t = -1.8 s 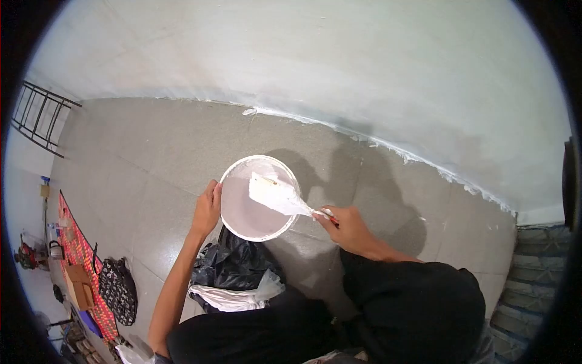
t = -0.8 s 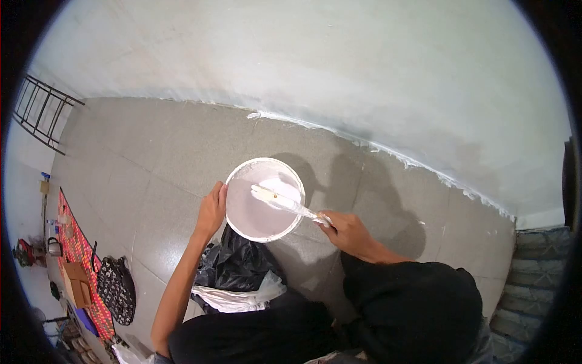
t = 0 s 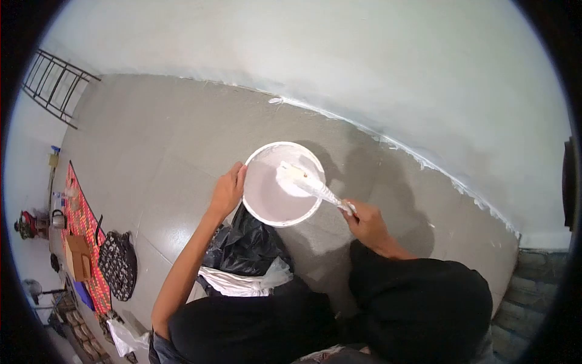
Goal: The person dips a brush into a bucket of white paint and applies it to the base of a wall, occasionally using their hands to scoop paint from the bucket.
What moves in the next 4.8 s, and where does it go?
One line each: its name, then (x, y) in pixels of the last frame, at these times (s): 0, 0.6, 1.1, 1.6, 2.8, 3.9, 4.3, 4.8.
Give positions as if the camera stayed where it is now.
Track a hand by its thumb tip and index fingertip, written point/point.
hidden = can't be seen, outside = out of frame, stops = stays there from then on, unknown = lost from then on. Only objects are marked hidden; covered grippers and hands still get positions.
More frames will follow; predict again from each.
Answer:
paint-covered wide brush: (307, 183) (338, 154) (367, 136) (372, 116) (396, 146) (415, 157) (428, 168) (387, 145)
right hand: (343, 212)/(344, 203) (365, 181)/(357, 197) (369, 150)/(365, 157) (376, 130)/(372, 140) (383, 165)/(383, 169) (418, 181)/(419, 184) (417, 184)/(415, 190) (380, 159)/(374, 170)

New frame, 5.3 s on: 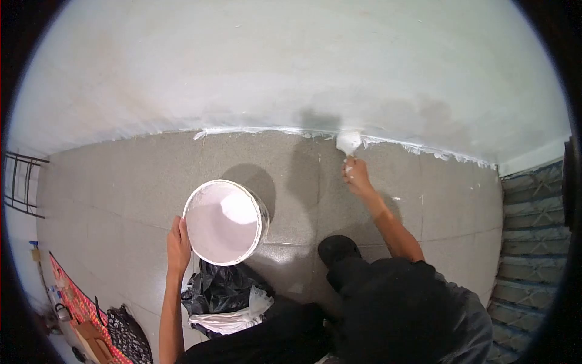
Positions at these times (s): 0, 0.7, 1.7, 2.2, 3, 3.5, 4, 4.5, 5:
paint-covered wide brush: (349, 144) (345, 136) (313, 138) (305, 130) (408, 149) (361, 137) (431, 157) (345, 131) (281, 137)
right hand: (347, 156)/(343, 166) (361, 157)/(364, 158) (311, 162)/(314, 166) (322, 151)/(325, 154) (403, 165)/(400, 173) (375, 165)/(377, 168) (429, 174)/(426, 181) (356, 157)/(356, 175) (290, 148)/(288, 159)

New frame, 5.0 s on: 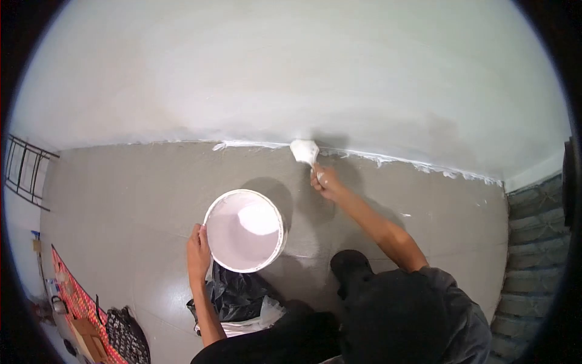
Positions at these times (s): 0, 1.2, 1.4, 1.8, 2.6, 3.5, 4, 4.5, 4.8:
paint-covered wide brush: (306, 153) (253, 145) (274, 139) (317, 151) (251, 133) (279, 150) (259, 149) (228, 151) (242, 140)
right hand: (313, 164)/(311, 173) (272, 162)/(278, 163) (291, 156)/(295, 157) (328, 170)/(332, 179) (271, 146)/(276, 146) (280, 174)/(282, 178) (264, 173)/(266, 176) (242, 166)/(247, 169) (256, 153)/(261, 155)

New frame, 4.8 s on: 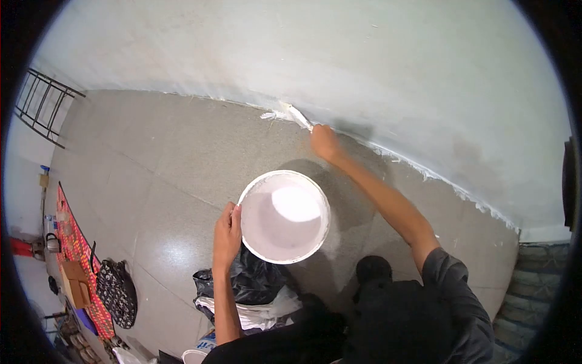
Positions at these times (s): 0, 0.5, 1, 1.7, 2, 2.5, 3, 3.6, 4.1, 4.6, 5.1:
paint-covered wide brush: (298, 116) (360, 133) (372, 140) (331, 218) (333, 220) (334, 229) (322, 215) (350, 217) (375, 165) (355, 138) (279, 120)
white plastic paint bucket: (284, 217) (284, 217) (284, 217) (329, 231) (334, 233) (336, 233) (337, 231) (320, 226) (285, 218) (281, 220) (274, 221)
left hand: (237, 206)/(238, 216) (237, 206)/(237, 217) (238, 207)/(235, 217) (312, 213)/(296, 216) (316, 217)/(302, 220) (321, 217)/(304, 220) (314, 215)/(299, 218) (282, 206)/(272, 213) (238, 213)/(236, 223) (235, 218)/(235, 225) (229, 226)/(231, 233)
right hand: (311, 134)/(315, 137) (376, 159)/(381, 159) (385, 165)/(389, 166) (360, 230)/(353, 219) (352, 230)/(346, 220) (349, 245)/(347, 244) (340, 236)/(336, 231) (390, 225)/(384, 219) (395, 190)/(395, 200) (356, 147)/(360, 152) (303, 133)/(310, 134)

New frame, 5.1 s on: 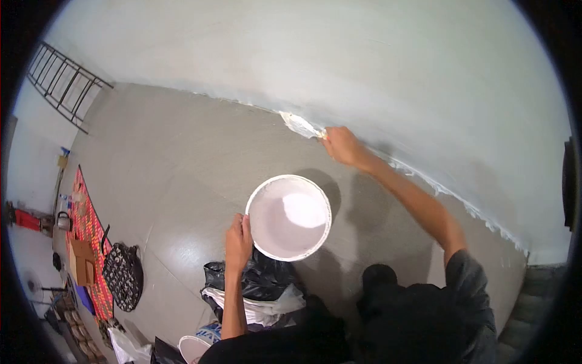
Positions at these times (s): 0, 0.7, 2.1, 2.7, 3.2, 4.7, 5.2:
paint-covered wide brush: (302, 126) (265, 90) (396, 163) (382, 156) (378, 163) (373, 155) (361, 155)
right hand: (323, 139)/(329, 142) (279, 102)/(279, 101) (397, 172)/(399, 178) (379, 166)/(383, 172) (380, 175)/(382, 182) (370, 169)/(369, 175) (362, 165)/(360, 174)

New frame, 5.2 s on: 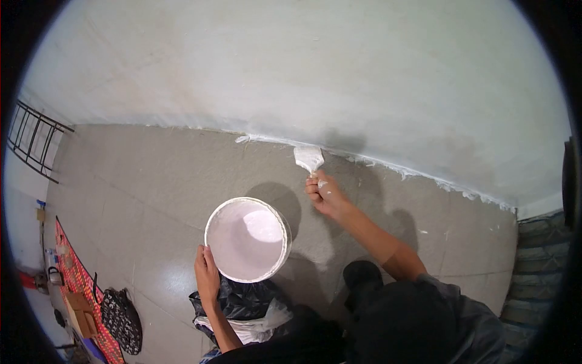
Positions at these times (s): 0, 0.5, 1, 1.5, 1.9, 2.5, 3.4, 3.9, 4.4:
paint-covered wide brush: (310, 159) (320, 149) (334, 155) (331, 163) (334, 136) (312, 146) (323, 137) (332, 143) (510, 205)
white plastic paint bucket: (247, 239) (247, 240) (247, 239) (247, 239) (248, 239) (247, 240) (246, 240) (245, 240) (248, 268)
right hand: (313, 169)/(313, 179) (326, 166)/(326, 174) (335, 163)/(335, 170) (334, 174)/(334, 182) (344, 142)/(342, 150) (328, 155)/(328, 156) (341, 148)/(339, 145) (349, 151)/(347, 148) (528, 235)/(530, 245)

